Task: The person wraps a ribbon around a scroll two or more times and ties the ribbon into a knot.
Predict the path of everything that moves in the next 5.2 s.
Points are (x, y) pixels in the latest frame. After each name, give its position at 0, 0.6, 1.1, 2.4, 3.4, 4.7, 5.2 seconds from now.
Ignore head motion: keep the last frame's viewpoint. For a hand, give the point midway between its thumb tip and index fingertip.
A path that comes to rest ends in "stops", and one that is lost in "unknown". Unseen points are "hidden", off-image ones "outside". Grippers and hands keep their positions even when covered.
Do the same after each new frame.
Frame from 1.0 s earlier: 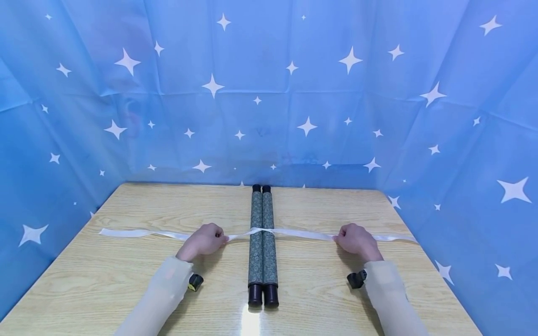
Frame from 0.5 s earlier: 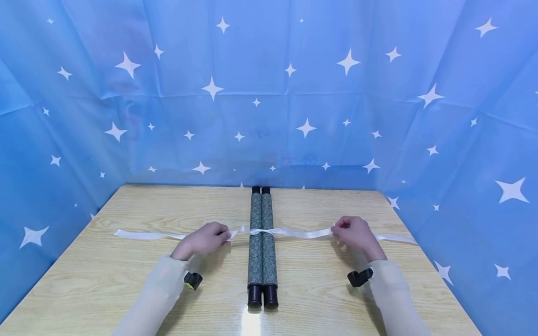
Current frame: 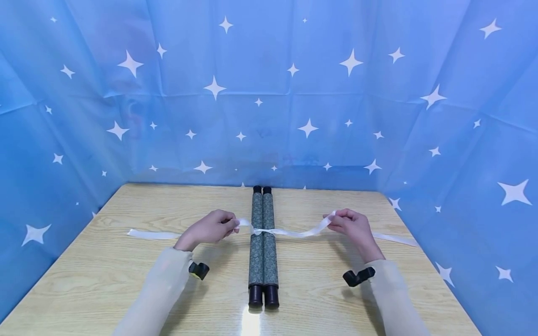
left hand: (244, 228) (256, 216) (265, 214) (262, 215) (271, 213) (253, 211) (246, 221)
right hand: (338, 218) (331, 203) (312, 191) (266, 195) (277, 213) (273, 217) (273, 217)

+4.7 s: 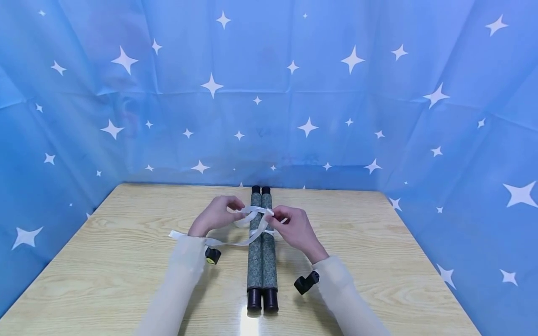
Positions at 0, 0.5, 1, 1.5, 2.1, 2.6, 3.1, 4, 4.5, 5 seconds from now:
white ribbon: (261, 230) (260, 230) (262, 230) (260, 229) (261, 231) (270, 225) (264, 231) (269, 241) (260, 233) (261, 230)
left hand: (252, 212) (245, 222) (242, 223) (246, 221) (261, 209) (275, 207) (267, 253) (277, 217) (263, 211) (258, 210)
right hand: (272, 218) (272, 219) (275, 218) (276, 218) (275, 219) (277, 218) (276, 219) (274, 219) (271, 225) (284, 256)

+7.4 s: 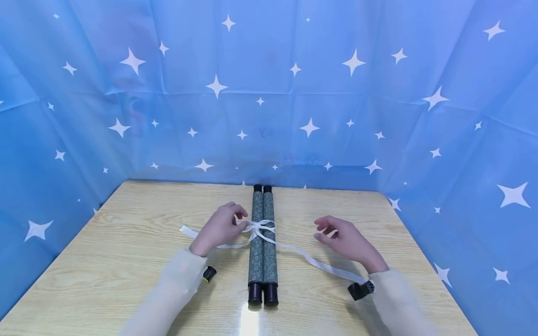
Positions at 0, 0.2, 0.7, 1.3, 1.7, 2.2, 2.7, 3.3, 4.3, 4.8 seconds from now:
white ribbon: (259, 229) (261, 229) (267, 230) (271, 233) (271, 227) (271, 227) (269, 226) (268, 226) stops
left hand: (254, 221) (264, 228) (271, 236) (276, 236) (275, 227) (273, 222) (273, 220) (272, 221) (251, 223) (243, 215)
right hand: (322, 230) (306, 226) (280, 220) (280, 221) (279, 219) (276, 221) (276, 220) (275, 225) (281, 218) (297, 214)

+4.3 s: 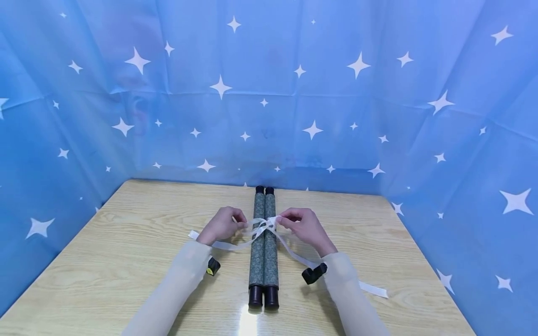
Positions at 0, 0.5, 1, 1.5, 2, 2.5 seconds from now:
left hand: (253, 225) (246, 217) (244, 220) (236, 223) (234, 223) (231, 225)
right hand: (284, 220) (300, 216) (313, 217) (322, 223) (325, 229) (325, 231)

